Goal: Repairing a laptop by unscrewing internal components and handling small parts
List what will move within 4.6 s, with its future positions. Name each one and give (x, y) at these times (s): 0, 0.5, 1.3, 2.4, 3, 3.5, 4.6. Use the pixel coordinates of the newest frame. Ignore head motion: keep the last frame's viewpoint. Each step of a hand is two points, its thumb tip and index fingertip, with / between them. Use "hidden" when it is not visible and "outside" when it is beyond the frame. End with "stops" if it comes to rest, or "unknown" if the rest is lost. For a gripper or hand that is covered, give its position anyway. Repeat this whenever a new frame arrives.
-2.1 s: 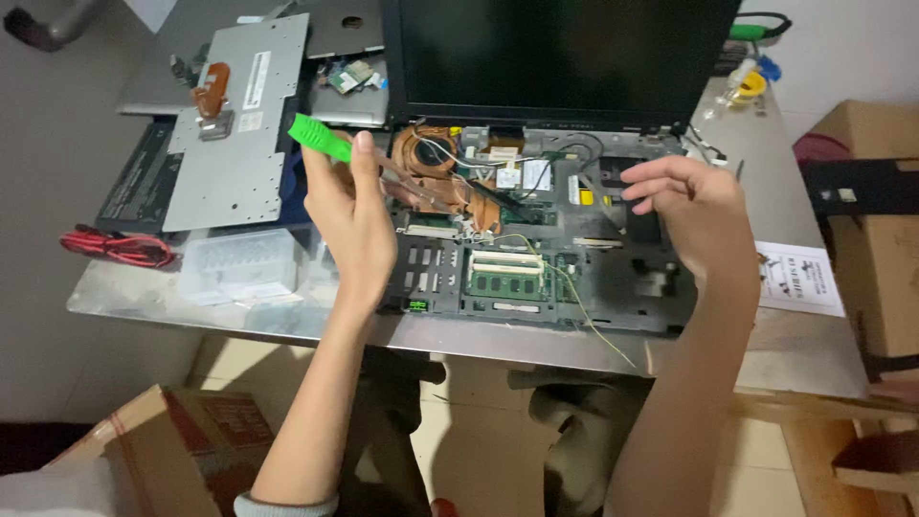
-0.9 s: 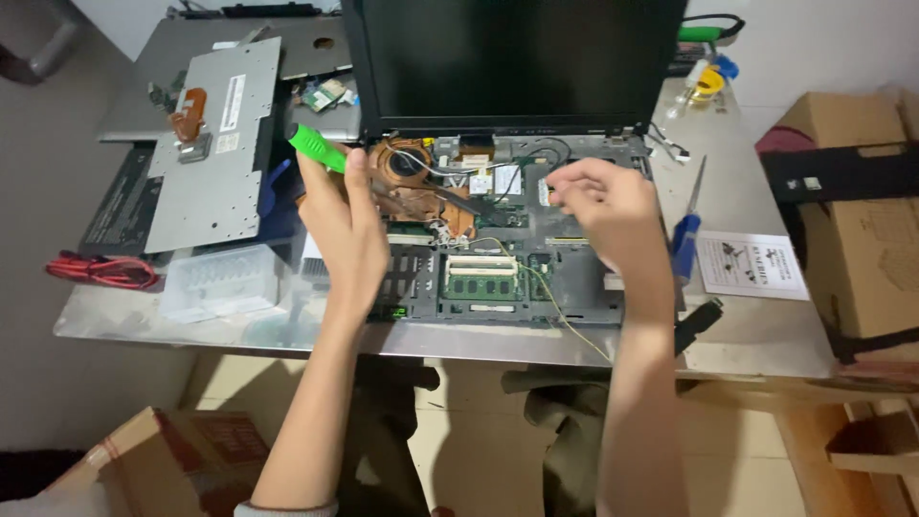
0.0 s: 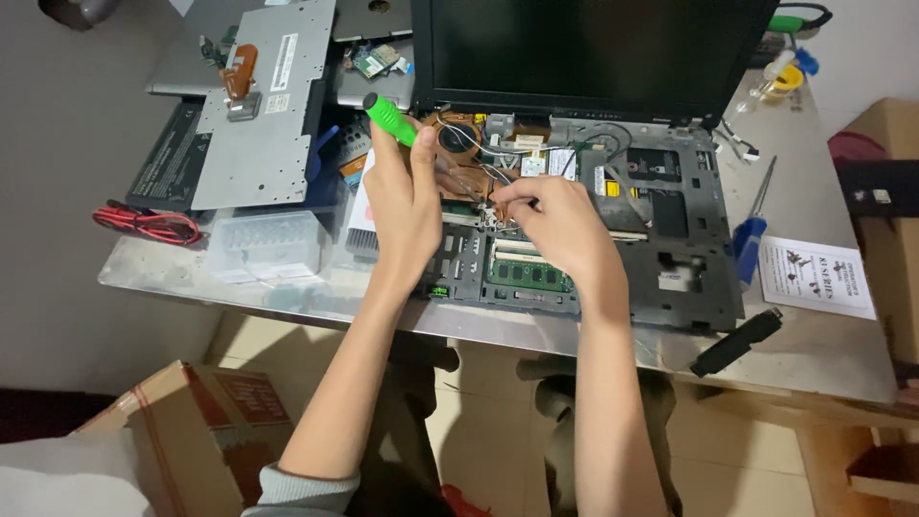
green-handled screwdriver: (408, 135) (405, 137) (401, 138) (488, 128) (490, 131) (492, 140) (507, 130)
left hand: (417, 131)/(415, 128) (411, 134)/(413, 121) (413, 130)/(401, 106) (505, 137)/(492, 107) (492, 146)/(504, 128) (504, 153)/(490, 150) (509, 147)/(518, 119)
right hand: (519, 204)/(493, 201) (519, 205)/(494, 203) (517, 207)/(494, 204) (468, 72)/(512, 71) (483, 88)/(481, 73) (483, 89)/(475, 74) (495, 88)/(507, 70)

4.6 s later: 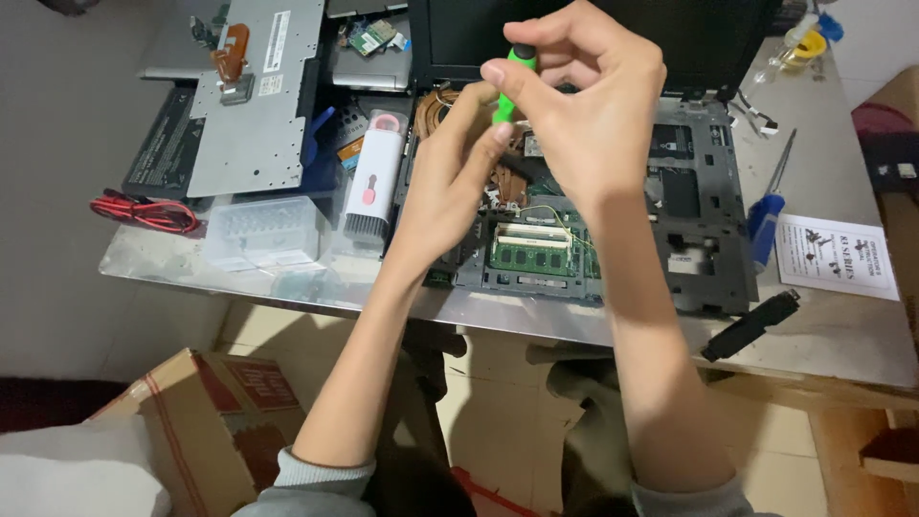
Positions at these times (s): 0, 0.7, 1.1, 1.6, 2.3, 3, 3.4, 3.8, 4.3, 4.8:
green-handled screwdriver: (505, 106) (486, 106) (487, 109) (490, 100) (477, 84) (481, 116) (469, 114) (495, 121) (504, 107) (509, 112)
left hand: (507, 125)/(517, 95) (484, 120)/(496, 104) (483, 121)/(504, 100) (486, 112)/(505, 98) (485, 123)/(477, 116) (487, 141)/(492, 124) (479, 150)/(480, 153) (485, 148)/(483, 153) (493, 154)/(469, 176) (487, 171)/(485, 176)
right hand: (492, 62)/(504, 41) (475, 53)/(471, 22) (464, 63)/(478, 29) (478, 45)/(481, 21) (495, 130)/(457, 123) (463, 57)/(489, 41) (456, 58)/(447, 41) (485, 57)/(491, 60) (492, 37)/(509, 17) (501, 46)/(517, 32)

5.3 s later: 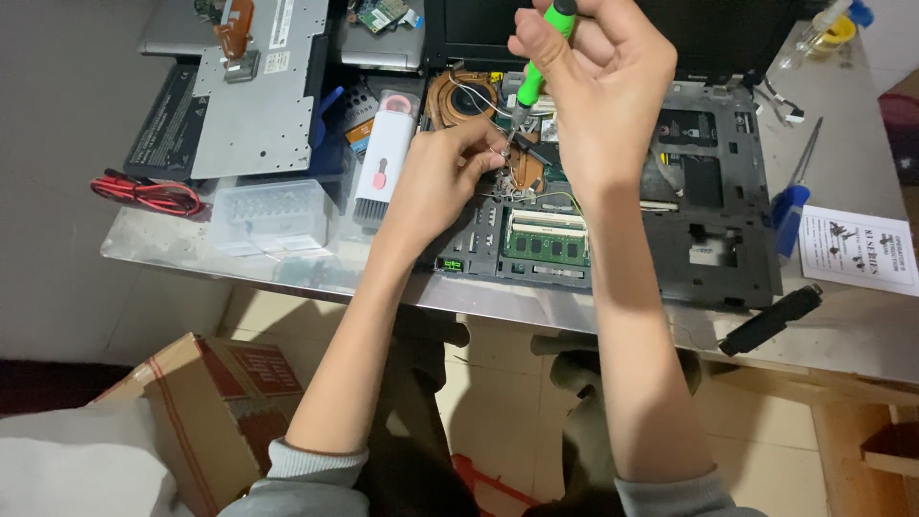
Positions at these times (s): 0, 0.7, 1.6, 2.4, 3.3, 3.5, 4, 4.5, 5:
green-handled screwdriver: (528, 92) (542, 95) (520, 87) (486, 107) (519, 97) (524, 99) (507, 91) (512, 94) (528, 98)
left hand: (501, 155)/(499, 156) (514, 156)/(507, 165) (515, 161)/(485, 165) (508, 156)/(508, 161) (507, 147)/(509, 155) (520, 151)/(498, 159) (505, 149)/(507, 156) (509, 156)/(523, 145) (529, 163)/(514, 127)
right hand: (524, 23)/(541, 4) (545, 22)/(559, 6) (508, 12)/(525, 6) (478, 55)/(444, 42) (509, 17)/(508, 6) (498, 30)/(521, 3) (522, 17)/outside (516, 16)/outside (519, 24)/outside

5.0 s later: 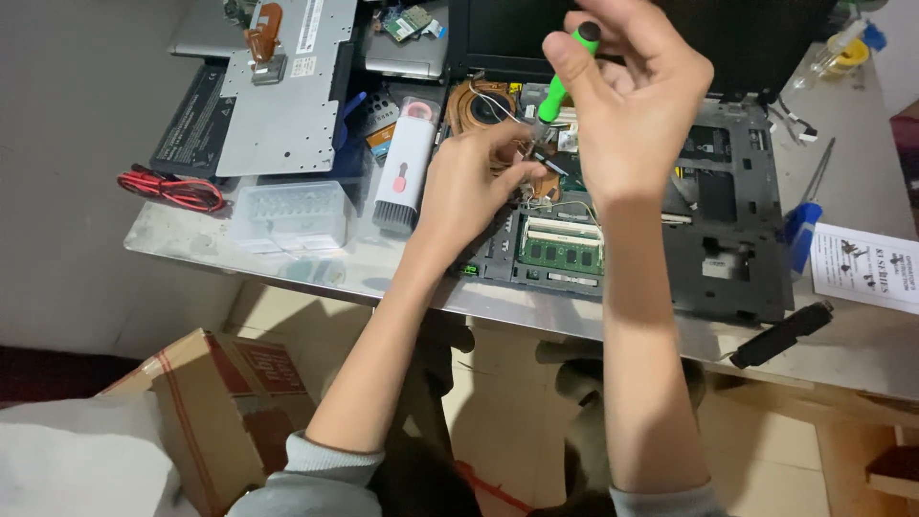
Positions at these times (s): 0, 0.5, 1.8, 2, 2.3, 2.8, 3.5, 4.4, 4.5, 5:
green-handled screwdriver: (550, 108) (537, 107) (619, 69) (650, 67) (668, 67) outside outside outside outside (601, 98)
left hand: (547, 170)/(534, 135) (539, 168)/(521, 150) (515, 121)/(521, 163) (539, 151)/(544, 158) (550, 157)/(540, 162) (646, 176)/(614, 212) (760, 214)/(789, 236) (737, 152)/(758, 140) (657, 156)/(678, 153) (555, 180)/(558, 166)
right hand: (548, 37)/outside (528, 45)/(564, 22) (652, 13)/(656, 3) (697, 9)/outside (716, 16)/outside outside outside outside outside (620, 47)/(608, 33)

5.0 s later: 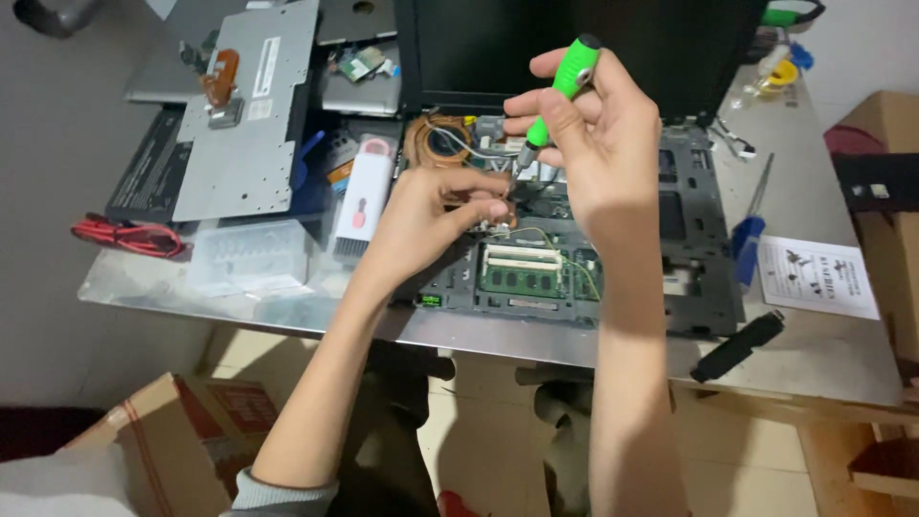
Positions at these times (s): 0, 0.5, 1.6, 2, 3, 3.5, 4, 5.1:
green-handled screwdriver: (540, 131) (496, 146) (490, 145) (505, 154) (498, 155) (485, 167) (484, 168) (494, 157)
left hand: (507, 208)/(510, 194) (492, 209)/(493, 207) (486, 209)/(490, 216) (491, 212)/(487, 220) (495, 217)/(463, 218) (495, 215)/(446, 222) (492, 217)/(473, 226) (493, 209)/(478, 217)
right hand: (544, 87)/(536, 73) (474, 117)/(476, 97) (454, 131)/(493, 120) (481, 136)/(496, 123) (508, 102)/(486, 88) (456, 113)/(446, 97) (454, 120)/(496, 111) (487, 110)/(493, 83)

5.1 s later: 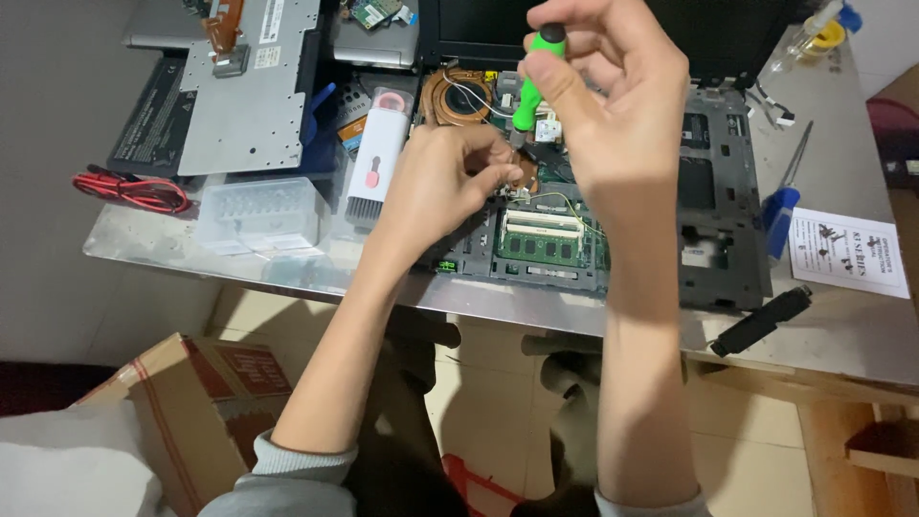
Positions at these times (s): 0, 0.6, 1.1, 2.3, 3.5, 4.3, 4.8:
green-handled screwdriver: (527, 111) (532, 121) (518, 114) (676, 66) hidden hidden (708, 73)
left hand: (518, 170)/(502, 178) (532, 178)/(501, 175) (514, 163)/(495, 187) (542, 166)/(551, 139) (764, 221)/(791, 235) (909, 174)/(882, 184) (579, 170)/(577, 173)
right hand: (527, 52)/(537, 21) (502, 45)/(518, 2) (500, 52)/(518, 17) outside unknown

